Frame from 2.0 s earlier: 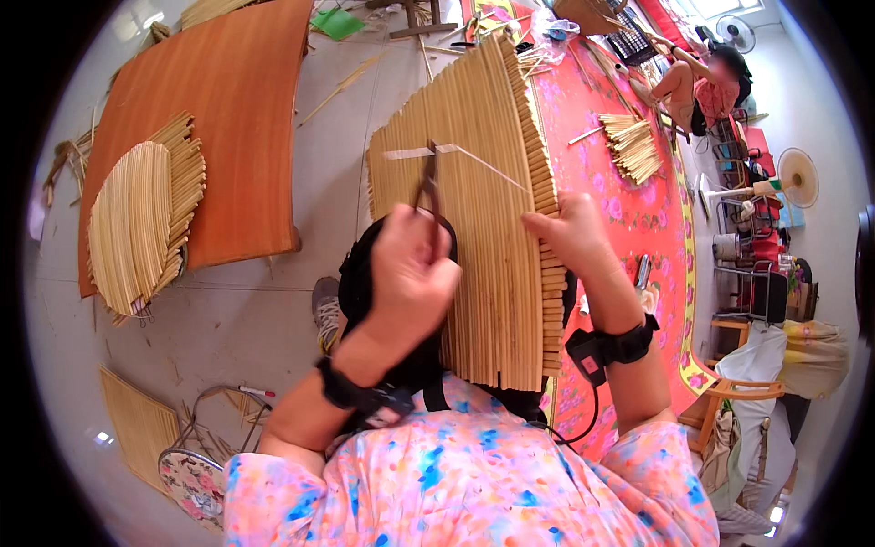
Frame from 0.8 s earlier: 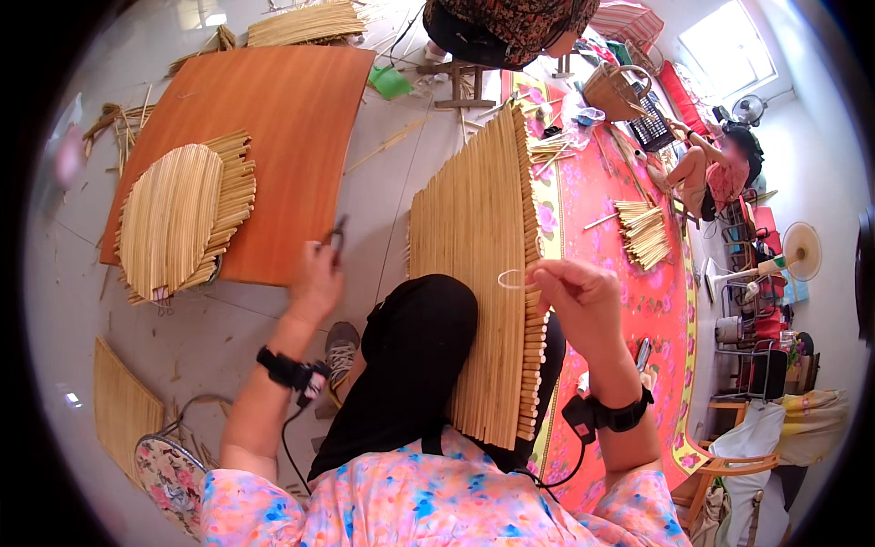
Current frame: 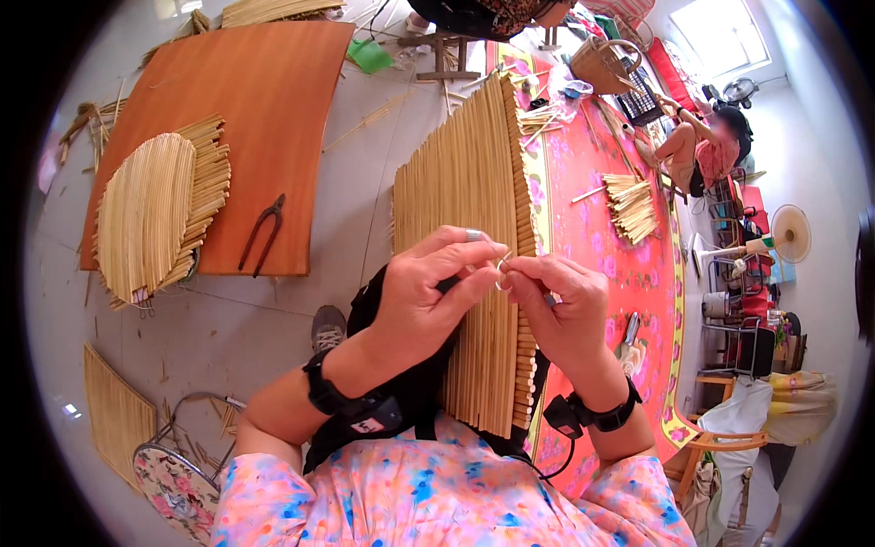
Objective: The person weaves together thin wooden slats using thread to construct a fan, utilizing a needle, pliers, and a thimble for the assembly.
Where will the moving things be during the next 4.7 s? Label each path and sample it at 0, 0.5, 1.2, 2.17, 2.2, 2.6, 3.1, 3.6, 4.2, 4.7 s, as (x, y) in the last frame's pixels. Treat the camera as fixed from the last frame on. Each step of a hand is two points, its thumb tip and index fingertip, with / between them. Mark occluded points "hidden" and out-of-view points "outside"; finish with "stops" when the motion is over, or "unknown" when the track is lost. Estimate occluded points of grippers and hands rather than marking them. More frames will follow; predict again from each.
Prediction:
fan-shaped panel of wooden slats: (472, 226) (472, 226) (480, 251) (480, 242) (481, 241) (485, 242) (485, 239) (486, 239) (488, 241) (485, 230)
needle with white thread: (502, 263) (493, 253) (224, 209) (522, 257) (522, 256) (494, 254) (498, 254) (502, 253) (508, 250) (464, 257)
left hand: (489, 274)/(495, 249) (465, 217)/(470, 232) (200, 185)/(214, 182) (516, 258)/(516, 265) (517, 255)/(518, 264) (474, 257)/(484, 248) (475, 261)/(486, 252) (471, 261)/(483, 252) (473, 255)/(487, 249) (440, 255)/(448, 255)
right hand: (511, 274)/(510, 268) (535, 267)/(546, 253) (506, 282)/(520, 282) (524, 283)/(525, 267) (525, 284)/(525, 268) (525, 282)/(525, 266) (524, 280)/(522, 265) (525, 281)/(521, 268) (521, 284)/(518, 271) (484, 306)/(489, 266)

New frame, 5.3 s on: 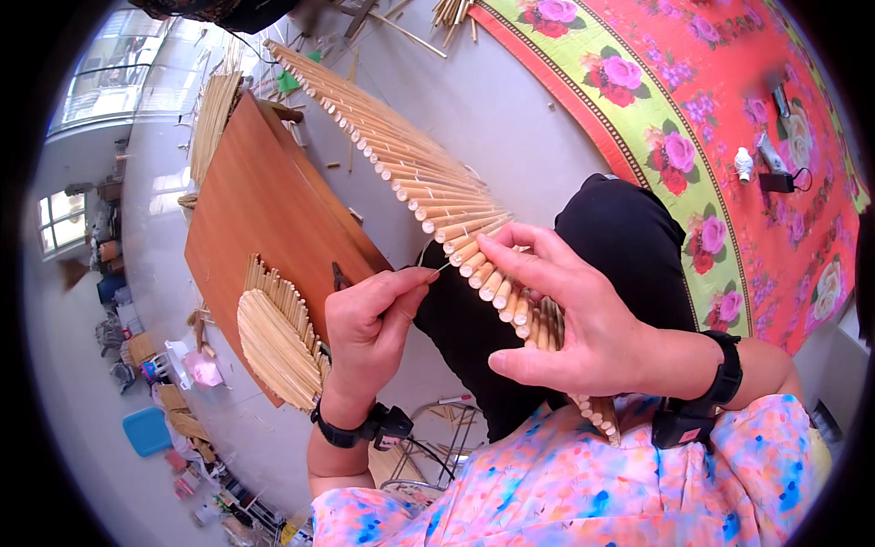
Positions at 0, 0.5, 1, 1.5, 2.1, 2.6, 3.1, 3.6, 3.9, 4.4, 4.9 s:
fan-shaped panel of wooden slats: (444, 198) (437, 196) (439, 197) (439, 197) (441, 195) (442, 193) (447, 191) (461, 224) (481, 222) (477, 224) (472, 216)
needle with white thread: (443, 267) (445, 265) (447, 262) (441, 264) (446, 260) (437, 254) (474, 235) (513, 215) (533, 202) (477, 233) (452, 243)
left hand: (421, 289)/(429, 273) (424, 284)/(432, 268) (428, 280)/(436, 263) (421, 282)/(425, 273) (425, 275)/(431, 267) (440, 263)/(426, 245) (441, 260)/(432, 246) (443, 249)/(426, 233) (399, 238)/(388, 212) (451, 247)/(450, 251) (432, 252)/(447, 248)
right hand: (501, 360)/(489, 244) (508, 363)/(489, 243) (512, 358)/(486, 242) (509, 358)/(487, 237) (515, 352)/(494, 241) (510, 344)/(496, 236) (514, 345)/(494, 240) (529, 331)/(501, 231) (555, 308)/(515, 220) (541, 284)/(525, 225) (529, 268)/(524, 234)

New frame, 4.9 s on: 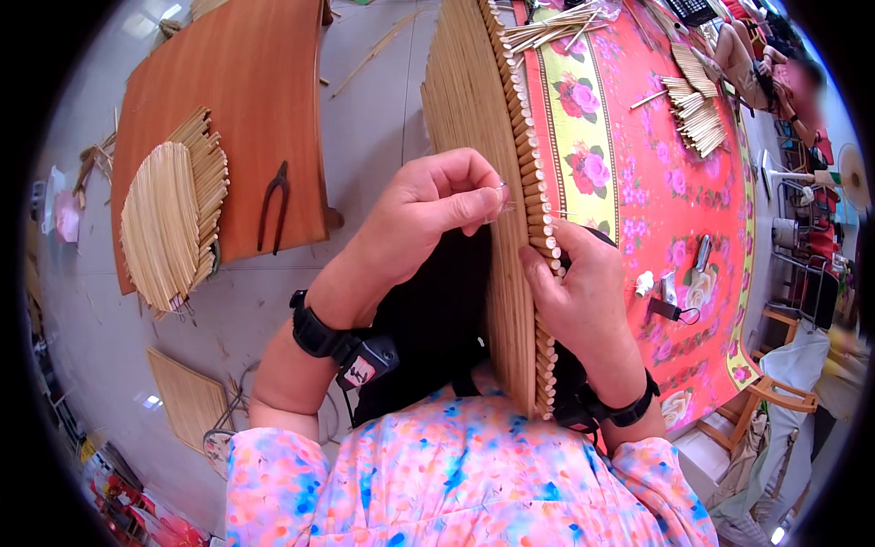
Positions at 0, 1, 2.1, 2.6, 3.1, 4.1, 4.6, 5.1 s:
fan-shaped panel of wooden slats: (503, 191) (469, 73) (614, 112) (554, 123) (558, 131) (567, 128) (567, 135) (550, 146)
dark rusty pliers: (276, 204) (276, 204) (276, 204) (276, 204) (280, 185) (561, 264) (561, 267) (409, 260)
needle with white thread: (502, 198) hidden hidden hidden hidden (604, 217) (604, 222) (562, 223)
left hand: (497, 193)/(495, 199) (477, 21)/(478, 17) (563, 239)/(556, 237) (557, 292)/(550, 263) (294, 196)/(280, 188) (552, 295)/(543, 287) (543, 303)/(531, 302) (399, 303)/(414, 281)
right hand: (527, 252)/(531, 227) (632, 346)/(662, 345) (570, 200)/(578, 192) (577, 221)/(580, 228) (614, 200)/(612, 203) (620, 204)/(604, 195) (613, 209)/(597, 211) (611, 203)/(596, 203)

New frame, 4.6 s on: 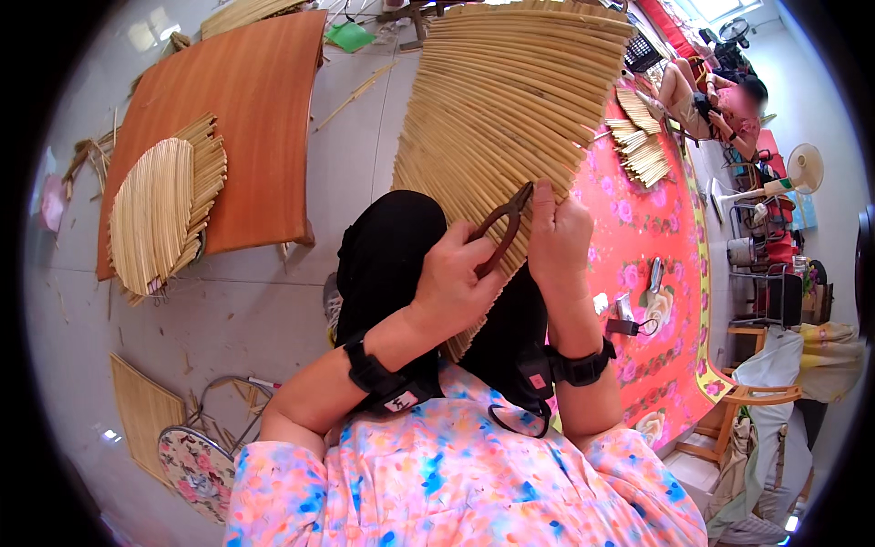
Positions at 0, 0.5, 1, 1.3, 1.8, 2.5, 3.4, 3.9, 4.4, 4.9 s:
fan-shaped panel of wooden slats: (503, 137) (491, 146) (496, 139) (495, 138) (504, 122) (502, 100) (482, 149) stops
dark rusty pliers: (502, 224) (381, 212) (250, 193) (258, 201) stops
needle with white thread: (532, 186) (499, 187) (499, 187) (499, 187) (477, 178) (434, 160) (459, 207) (471, 244) (458, 248) (455, 276)
left hand: (492, 268)/(481, 267) (369, 259)/(382, 243) (262, 210)/(251, 207) (360, 173)/(352, 152) (479, 183)/(481, 176) (415, 108)/(391, 117) (446, 140)/(455, 161) (441, 313)/(453, 321) (465, 317)/(485, 340) (457, 326)/(464, 347)
right hand: (539, 178)/(530, 191) (537, 174)/(528, 184) (531, 176)/(523, 185) (524, 187)/(518, 194) (495, 210)/(501, 193) (474, 224)/(509, 191) (435, 277)/(430, 247) (480, 237)/(462, 261) (481, 247)/(477, 270) (464, 263)/(465, 290)

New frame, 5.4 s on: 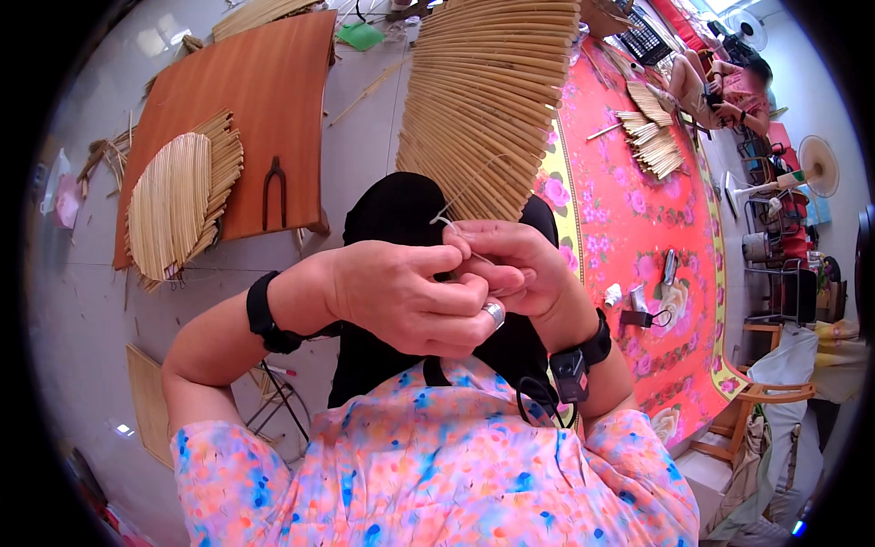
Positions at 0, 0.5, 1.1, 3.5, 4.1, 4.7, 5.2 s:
fan-shaped panel of wooden slats: (485, 116) (485, 116) (490, 118) (498, 136) (497, 121) (488, 103) (481, 114)
needle with white thread: (461, 238) (455, 223) (409, 156) hidden (424, 168) (490, 186) (493, 180)
left hand: (467, 315)/(466, 310) (467, 297)/(473, 295) (405, 136)/(413, 131) unknown
right hand: (466, 229)/(466, 246) (481, 223)/(470, 239) (523, 164)/(533, 166) (486, 181)/(510, 172) (507, 207)/(518, 193) (521, 202)/(528, 200) (524, 202)/(529, 198)

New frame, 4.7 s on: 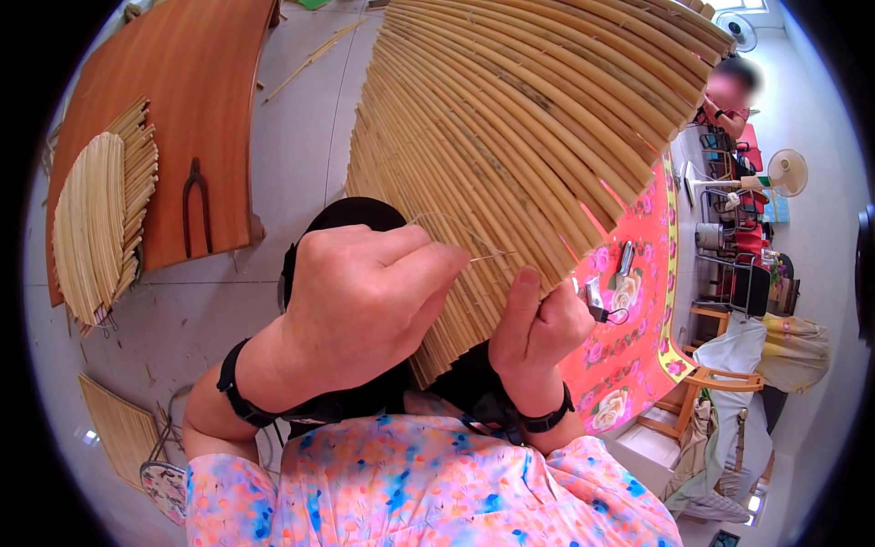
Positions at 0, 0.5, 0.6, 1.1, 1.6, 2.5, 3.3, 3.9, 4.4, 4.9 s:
fan-shaped panel of wooden slats: (506, 144) (499, 158) (499, 158) (506, 159) (503, 159) (421, 94) (450, 87) (445, 88) (458, 90) (461, 83)
needle with white thread: (485, 257) (489, 247) (489, 246) (496, 257) (494, 257) (368, 261) hidden hidden hidden hidden
left hand: (440, 266)/(450, 260) (440, 263)/(439, 260) (443, 264)/(443, 259) (447, 270)/(456, 262) (439, 270)/(449, 258) (348, 253)/(369, 244) (363, 249)/(367, 245) (380, 254)/(383, 255) (381, 245)/(390, 231) (426, 240)/(433, 179)
right hand: (518, 267)/(524, 260) (522, 268)/(525, 258) (523, 269)/(526, 255) (520, 270)/(531, 253) (518, 269)/(524, 265) (416, 286)/(470, 243) (428, 289)/(479, 239) (415, 294)/(472, 240) (426, 293)/(478, 236) (426, 287)/(475, 234)

